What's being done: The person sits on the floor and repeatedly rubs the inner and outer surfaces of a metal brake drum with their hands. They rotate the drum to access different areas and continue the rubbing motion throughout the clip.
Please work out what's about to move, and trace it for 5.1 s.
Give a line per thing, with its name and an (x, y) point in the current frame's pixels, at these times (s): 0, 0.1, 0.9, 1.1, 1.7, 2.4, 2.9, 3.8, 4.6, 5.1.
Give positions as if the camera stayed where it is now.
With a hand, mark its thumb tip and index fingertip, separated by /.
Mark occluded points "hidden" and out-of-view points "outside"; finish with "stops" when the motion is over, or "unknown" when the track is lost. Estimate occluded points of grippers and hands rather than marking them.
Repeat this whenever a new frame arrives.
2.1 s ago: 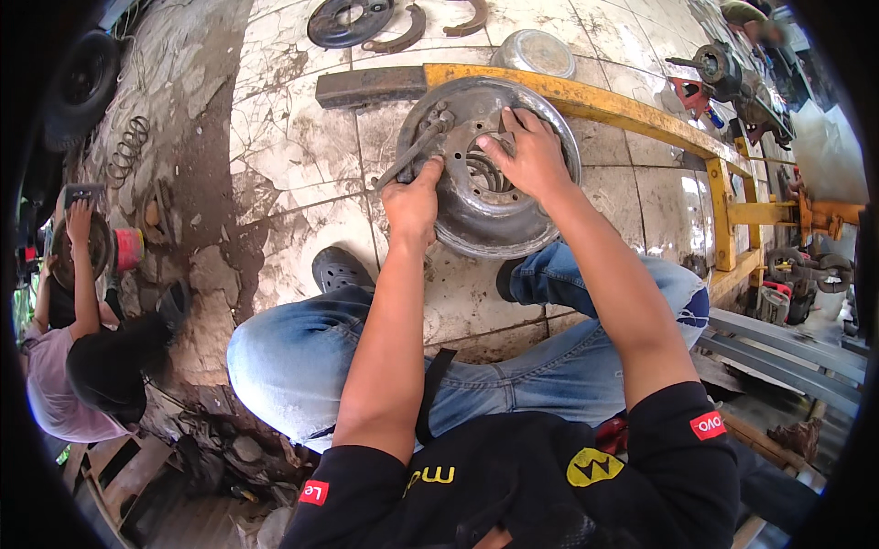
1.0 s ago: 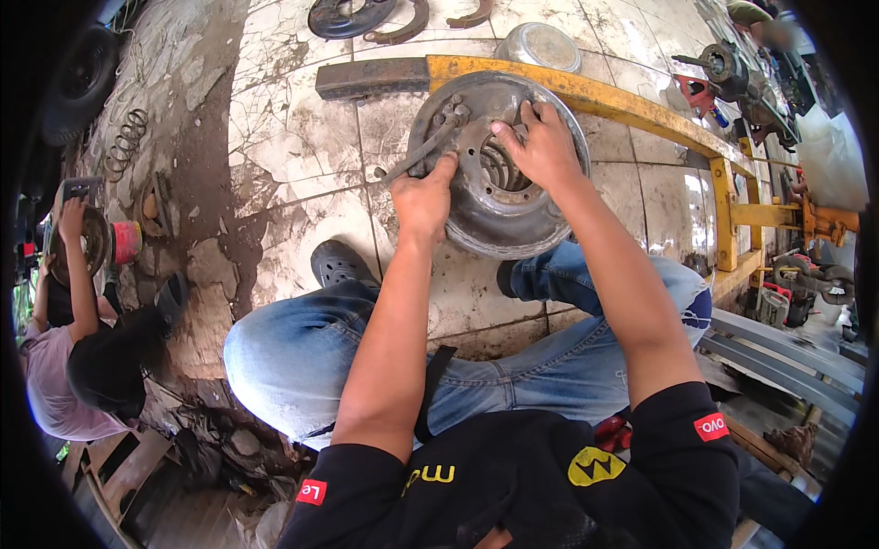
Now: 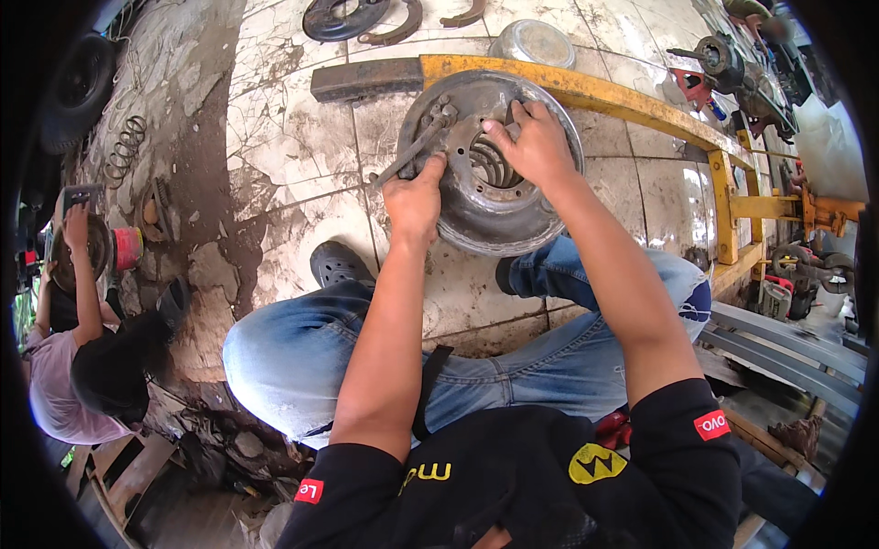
dark piece of sandpaper: (511, 130) (510, 136) (530, 134) (545, 128) (520, 141) (514, 133) (494, 132) (486, 139) (491, 134) (483, 136)
right hand: (487, 127)/(516, 106) (486, 133)/(515, 109) (507, 140)/(521, 118) (529, 132)/(533, 116) (502, 146)/(518, 116) (504, 140)/(512, 110) (474, 142)/(503, 101) (467, 146)/(496, 105) stops

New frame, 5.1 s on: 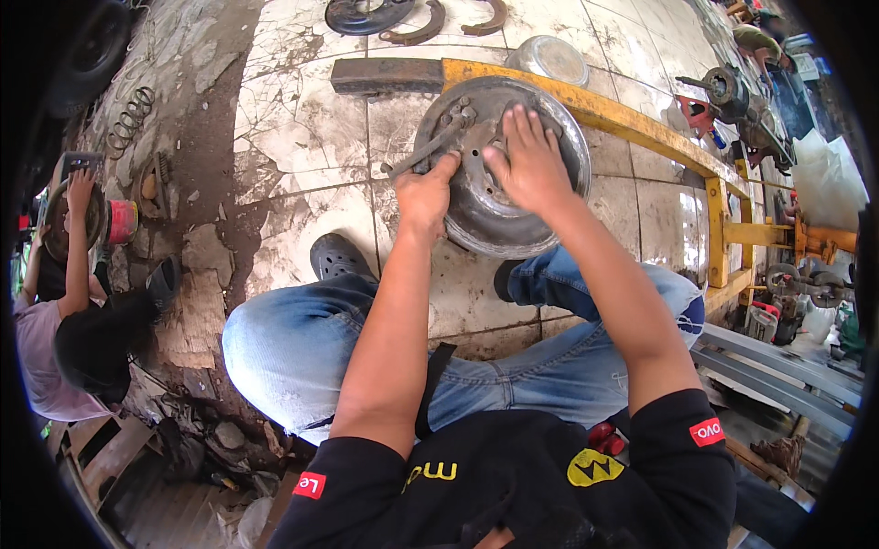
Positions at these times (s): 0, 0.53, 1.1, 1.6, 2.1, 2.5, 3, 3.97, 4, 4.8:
dark piece of sandpaper: (500, 143) (502, 151) (558, 136) (528, 149) (479, 144) (492, 134) (509, 122) (488, 138) (487, 136) (522, 149)
left hand: (456, 152)/(448, 151) (454, 153)/(444, 152) (455, 151)/(445, 150) (455, 150)/(448, 150) (443, 145)/(447, 147) (429, 143)/(439, 142) (431, 142)/(438, 141) (433, 137)/(438, 138) (431, 138)/(437, 138) (427, 133)/(423, 143)
right hand: (488, 149)/(513, 112) (498, 152)/(525, 117) (558, 138)/(559, 143) (517, 164)/(534, 137) (479, 164)/(492, 129) (494, 143)/(510, 120) (506, 137)/(516, 108) (479, 152)/(490, 120) (477, 153)/(486, 120) (509, 168)/(533, 139)

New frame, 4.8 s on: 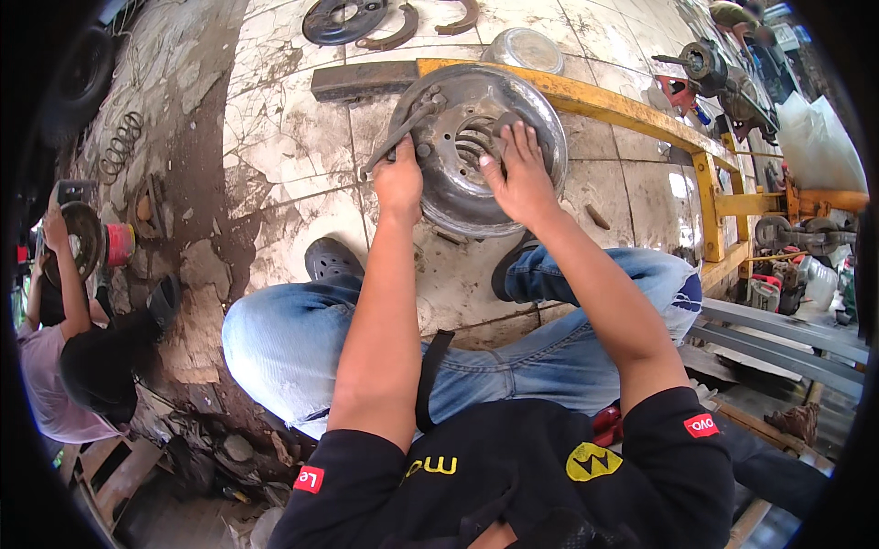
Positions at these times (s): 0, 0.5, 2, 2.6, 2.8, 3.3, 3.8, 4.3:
dark piece of sandpaper: (500, 137) (502, 135) (505, 166) (496, 155) (499, 165) (456, 186) (483, 160) (525, 162)
left hand: (405, 130)/(404, 142) (414, 138)/(423, 142) (410, 133)/(412, 136) stops
right hand: (488, 157)/(511, 127) (489, 144)/(513, 115) (478, 203)/(500, 157) (472, 207)/(498, 160) (478, 204)/(502, 159) (457, 224)/(473, 174) (470, 206)/(486, 164) (533, 182)/(521, 160)

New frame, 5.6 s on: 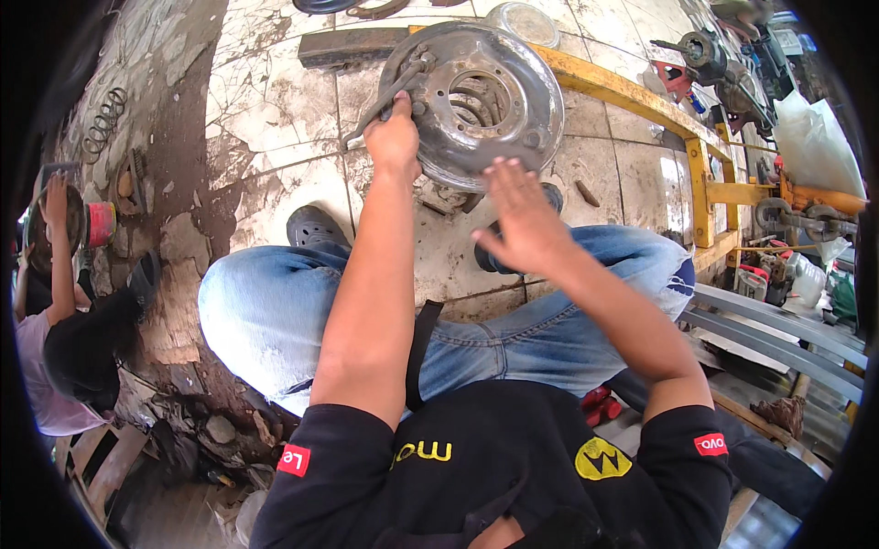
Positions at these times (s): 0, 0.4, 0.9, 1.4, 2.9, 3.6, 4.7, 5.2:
dark piece of sandpaper: (508, 159) (499, 161) (490, 166) (542, 150) (497, 167) (513, 173) (525, 176) (511, 170)
left hand: (400, 91)/(400, 94) (400, 92)/(399, 98) (398, 93)/(396, 100) (402, 91)/(399, 96) (403, 96)/(401, 99) (400, 96)/(399, 101) (413, 100)/(410, 102) (417, 98)/(412, 100)
right hand: (482, 223)/(500, 165) (481, 223)/(494, 167) (476, 226)/(496, 171) (500, 208)/(518, 165) (452, 216)/(469, 170) (483, 208)/(493, 175) (475, 217)/(494, 176) (470, 215)/(493, 172)

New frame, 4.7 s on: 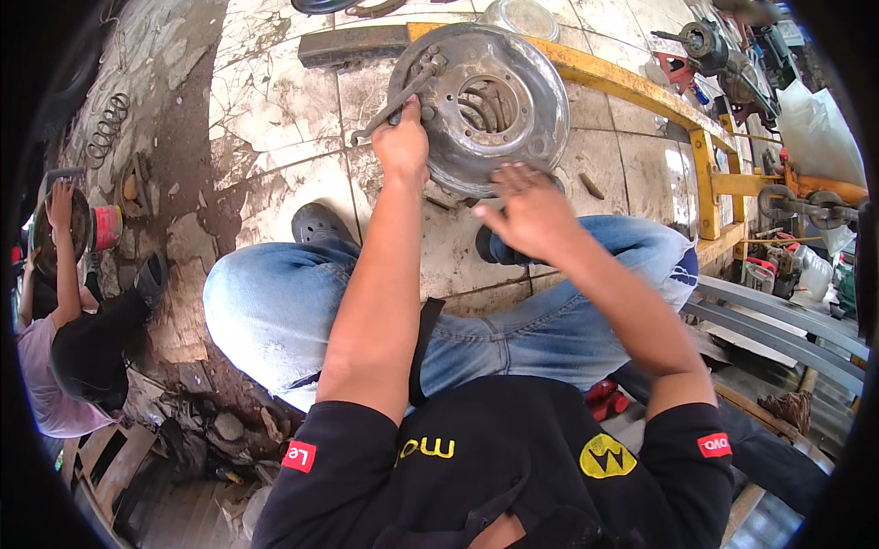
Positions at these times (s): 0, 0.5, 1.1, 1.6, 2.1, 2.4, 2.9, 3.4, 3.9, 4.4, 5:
round metal brake drum plate with lever: (478, 110) (478, 107) (482, 107) (485, 109) (472, 106) (476, 110) (473, 110) (464, 98) (451, 89) (462, 92) (475, 100)
dark piece of sandpaper: (525, 169) (511, 162) (486, 168) (528, 169) (547, 146) (486, 175) (517, 162) (522, 133) (511, 111) (540, 114) (479, 165)
left hand: (411, 96)/(408, 99) (414, 95)/(410, 96) (414, 103)/(419, 105) (421, 103)/(420, 104) (401, 109)/(408, 113) (409, 111)/(413, 115) (401, 116)/(403, 117) (396, 116)/(408, 116) (406, 109)/(413, 106) (420, 111)/(422, 109) (409, 106)/(416, 108)
right hand: (476, 211)/(494, 169) (471, 209)/(493, 165) (459, 214)/(480, 173) (487, 213)/(507, 170) (501, 191)/(515, 155) (464, 218)/(482, 180) (490, 203)/(493, 174) (519, 147)/(513, 128) (513, 129)/(506, 111) (509, 158)/(518, 124) (482, 199)/(482, 167)

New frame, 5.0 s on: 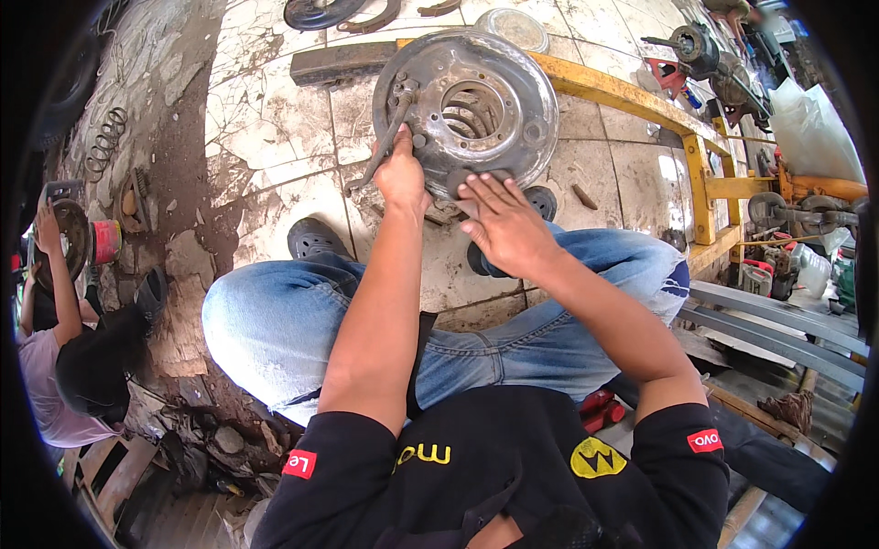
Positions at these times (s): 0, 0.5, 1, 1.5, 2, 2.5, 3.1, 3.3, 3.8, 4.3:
dark piece of sandpaper: (470, 181) (492, 173) (523, 155) (469, 169) (504, 155) (464, 172) (470, 173) (475, 175) (484, 169) (489, 162)
right hand: (473, 215)/(473, 183) (478, 206)/(479, 175) (494, 189)/(510, 151) (463, 217)/(475, 169) (484, 194)/(498, 148) (462, 215)/(474, 170) (464, 220)/(473, 174) (458, 227)/(477, 176) (454, 220)/(479, 167) (465, 200)/(492, 151)

